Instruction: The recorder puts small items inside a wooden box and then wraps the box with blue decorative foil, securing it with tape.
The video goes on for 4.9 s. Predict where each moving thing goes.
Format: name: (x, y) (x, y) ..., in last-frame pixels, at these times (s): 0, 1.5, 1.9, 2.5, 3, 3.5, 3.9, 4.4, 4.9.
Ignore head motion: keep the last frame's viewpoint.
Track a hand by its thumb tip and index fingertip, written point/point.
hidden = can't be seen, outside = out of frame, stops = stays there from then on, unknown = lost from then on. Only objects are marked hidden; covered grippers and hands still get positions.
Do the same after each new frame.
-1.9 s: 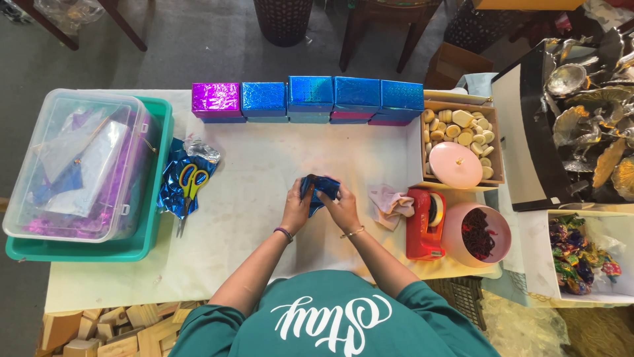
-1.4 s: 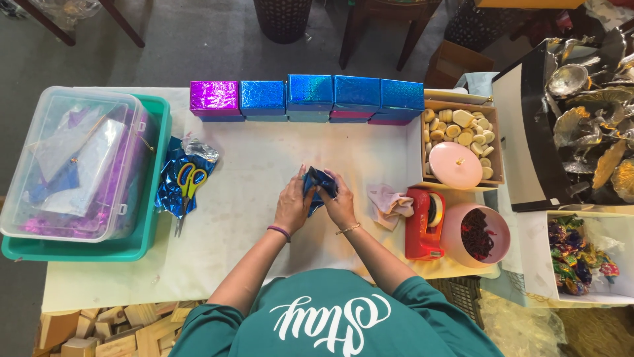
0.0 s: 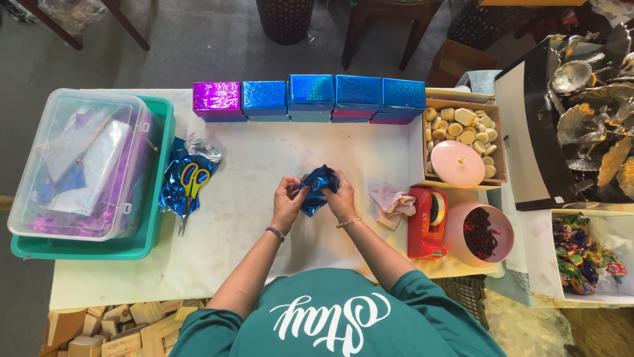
left hand: (307, 187)/(299, 184) (296, 183)/(297, 177) (305, 184)/(305, 180) (309, 184)/(298, 187) (312, 192)/(309, 187) (313, 195)/(315, 186) stops
right hand: (321, 185)/(325, 167) (319, 185)/(332, 158) (321, 190)/(332, 160) (321, 184)/(334, 162) (323, 183)/(336, 164) (322, 183)/(335, 164) (321, 182)/(329, 167) (319, 181)/(321, 174) (331, 177)/(334, 164)

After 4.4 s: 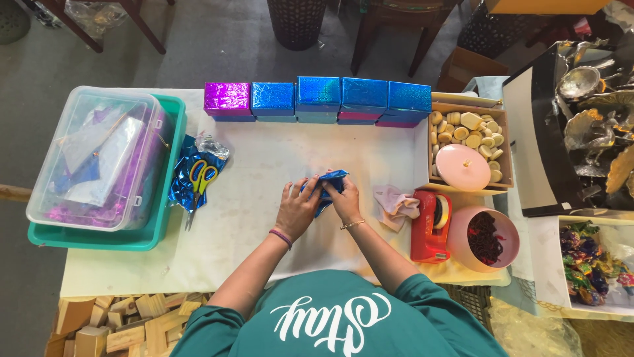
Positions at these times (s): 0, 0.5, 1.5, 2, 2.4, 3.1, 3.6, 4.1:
right hand: (325, 182)/(327, 175) (337, 178)/(340, 165) (325, 180)/(328, 177) (335, 172)/(333, 162) (343, 175)/(337, 162) (343, 179)/(339, 175) (334, 183)/(335, 176) (328, 188)/(330, 181)

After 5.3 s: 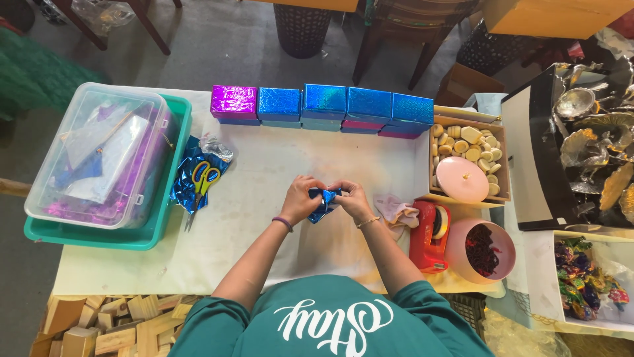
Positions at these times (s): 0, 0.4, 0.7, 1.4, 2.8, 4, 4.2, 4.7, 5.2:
left hand: (319, 195)/(324, 190) (321, 206)/(334, 187) (334, 210)/(337, 193) (321, 193)/(323, 189) (325, 196)/(330, 184) (328, 198)/(332, 181) (328, 194)/(328, 189) (328, 201)/(330, 194) (318, 199)/(322, 197)

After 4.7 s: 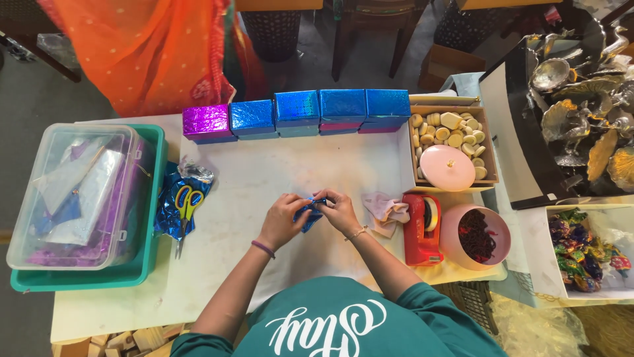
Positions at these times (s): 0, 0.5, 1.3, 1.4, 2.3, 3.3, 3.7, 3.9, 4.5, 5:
left hand: (308, 212)/(309, 204) (299, 210)/(302, 207) (295, 221)/(283, 197) (286, 208)/(282, 195) (294, 209)/(297, 206) (298, 204)/(291, 198) (299, 209)/(298, 197) (302, 213)/(304, 203) (301, 219)/(308, 209) (301, 217)/(308, 208)
right hand: (317, 204)/(316, 200) (316, 214)/(312, 202) (317, 215)/(310, 210) (316, 214)/(310, 209) (317, 215)/(311, 202) (318, 214)/(310, 210) (317, 215)/(310, 210) (317, 215)/(311, 209) (367, 211)/(366, 204) (425, 242)/(427, 241)

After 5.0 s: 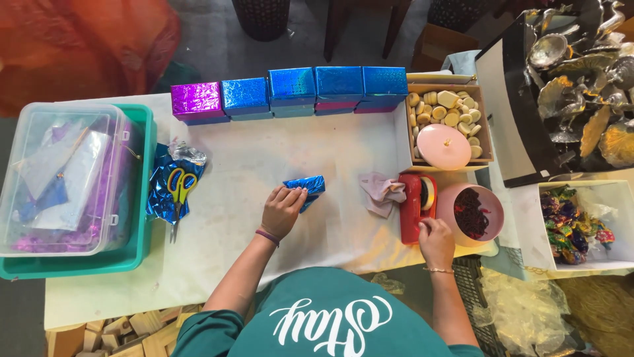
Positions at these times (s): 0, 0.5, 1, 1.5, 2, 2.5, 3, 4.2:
strip of clear adhesive tape: hidden (430, 221) (433, 222) (430, 247) (315, 202) (307, 202) (309, 202) hidden
right hand: (422, 222)/(424, 221) (433, 223)/(435, 223) (439, 227)/(443, 222) (427, 253)/(431, 252) (322, 202)/(318, 195) (313, 194)/(313, 190) (316, 197)/(312, 191) (308, 193)/(319, 198)

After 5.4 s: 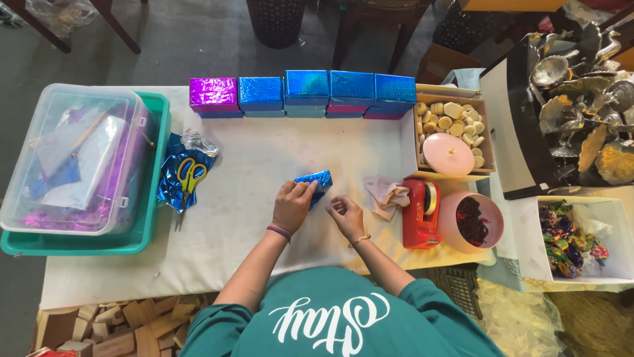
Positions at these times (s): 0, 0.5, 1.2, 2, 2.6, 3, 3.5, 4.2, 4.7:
small box wrapped in blue foil: (314, 185) (318, 183) (324, 196) (319, 200) (324, 193) (321, 188) (310, 183) stops
left hand: (307, 194)/(315, 181) (317, 194)/(316, 172) (291, 200)/(287, 178) (314, 197)/(323, 164) (330, 197)/(323, 198) (313, 200)/(289, 153) (311, 185)/(310, 177) (304, 175)/(305, 168) (279, 174)/(278, 161)
right hand: (327, 209)/(333, 205) (333, 205)/(335, 203) (324, 205)/(331, 193) (323, 211)/(327, 190) (323, 208)/(326, 188) (319, 204)/(323, 186) (315, 201)/(317, 176) (317, 179)/(319, 177) (319, 181)/(320, 180)

